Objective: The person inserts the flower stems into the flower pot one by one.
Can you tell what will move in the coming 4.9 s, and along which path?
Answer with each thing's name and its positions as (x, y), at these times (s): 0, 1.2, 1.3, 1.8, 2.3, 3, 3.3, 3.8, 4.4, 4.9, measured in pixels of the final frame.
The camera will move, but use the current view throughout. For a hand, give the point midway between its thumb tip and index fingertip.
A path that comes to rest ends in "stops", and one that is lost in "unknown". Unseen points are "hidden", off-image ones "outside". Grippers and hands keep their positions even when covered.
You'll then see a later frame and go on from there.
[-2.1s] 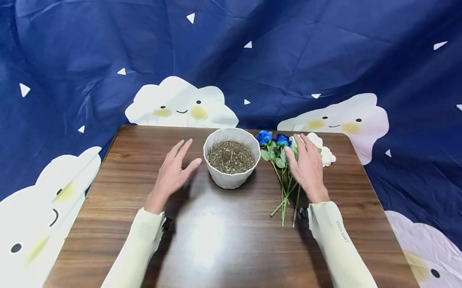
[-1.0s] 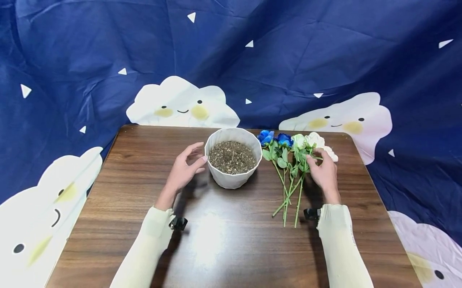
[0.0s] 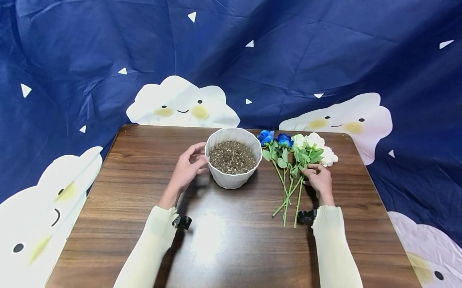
white rose with stem: (305, 165) (305, 163) (305, 163) (309, 156) (303, 148) (311, 137) (317, 130) (315, 117) (305, 109) (292, 101)
right hand: (310, 167) (310, 162) (311, 162) (312, 156) (311, 150) (316, 138) (318, 130) (313, 118) (298, 117) (283, 112)

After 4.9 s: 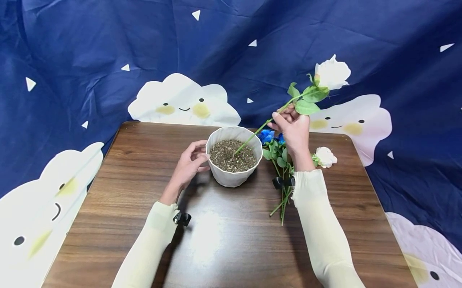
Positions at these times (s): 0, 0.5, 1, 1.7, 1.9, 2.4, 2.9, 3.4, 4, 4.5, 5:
white rose with stem: (295, 99) (284, 93) (269, 90) (252, 87) (247, 87) (242, 91) (240, 95) (240, 98) (238, 97) (240, 95) (241, 92)
right hand: (284, 111) (274, 104) (260, 105) (248, 105) (244, 107) (240, 109) (238, 115) (238, 118) (237, 120) (240, 118) (249, 118)

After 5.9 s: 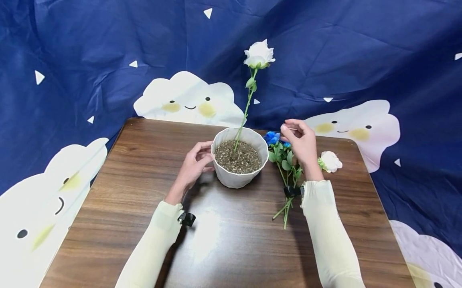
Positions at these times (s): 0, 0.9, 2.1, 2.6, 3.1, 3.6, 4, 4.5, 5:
pale green rose with stem: (297, 173) (297, 173) (297, 172) (298, 172) (297, 170) (301, 165) (302, 159) (304, 154) (308, 143)
right hand: (288, 125) (307, 139) (305, 162) (309, 161) (313, 156) (310, 157) (313, 150) (315, 143) (321, 131)

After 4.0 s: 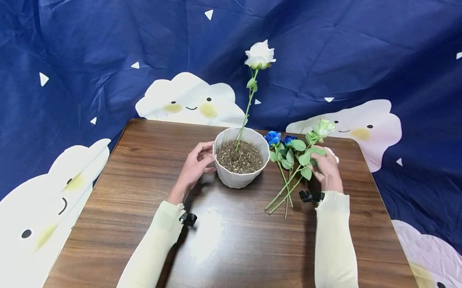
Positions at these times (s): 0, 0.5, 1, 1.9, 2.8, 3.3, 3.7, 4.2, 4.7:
pale green rose with stem: (303, 159) (305, 154) (309, 143) (328, 108) (312, 101) (289, 106) (272, 106) (265, 107) (260, 105)
right hand: (315, 150) (316, 143) (322, 131) (340, 102) (319, 98) (296, 102) (278, 103) (272, 107) (266, 109)

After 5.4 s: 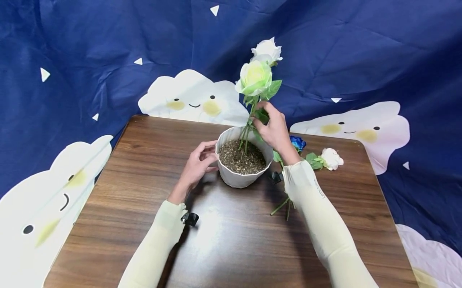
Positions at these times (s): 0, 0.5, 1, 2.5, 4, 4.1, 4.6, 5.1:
pale green rose with stem: (251, 110) (234, 105) stops
blue rose with brownish stem: (297, 146) (297, 146) (297, 146) (294, 168) (319, 141) (321, 139) (338, 117) (337, 100)
right hand: (260, 113) (270, 110) (301, 123) (299, 161) (324, 135) (326, 132) (342, 112) (341, 95)

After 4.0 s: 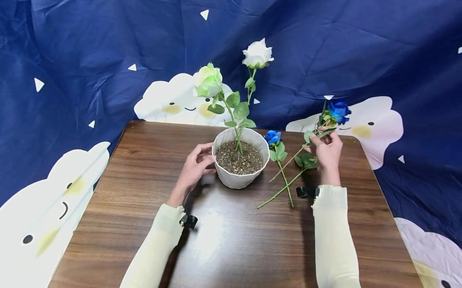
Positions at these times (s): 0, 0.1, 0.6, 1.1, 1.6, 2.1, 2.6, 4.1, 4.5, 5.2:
blue rose with brownish stem: (313, 139) (314, 137) (329, 115) (327, 98) (295, 106) (266, 116) (258, 116) (248, 121) (250, 115) (250, 115)
right hand: (318, 133) (320, 130) (334, 109) (330, 93) (295, 105) (272, 116) (263, 116) (250, 123) (261, 120) (285, 129)

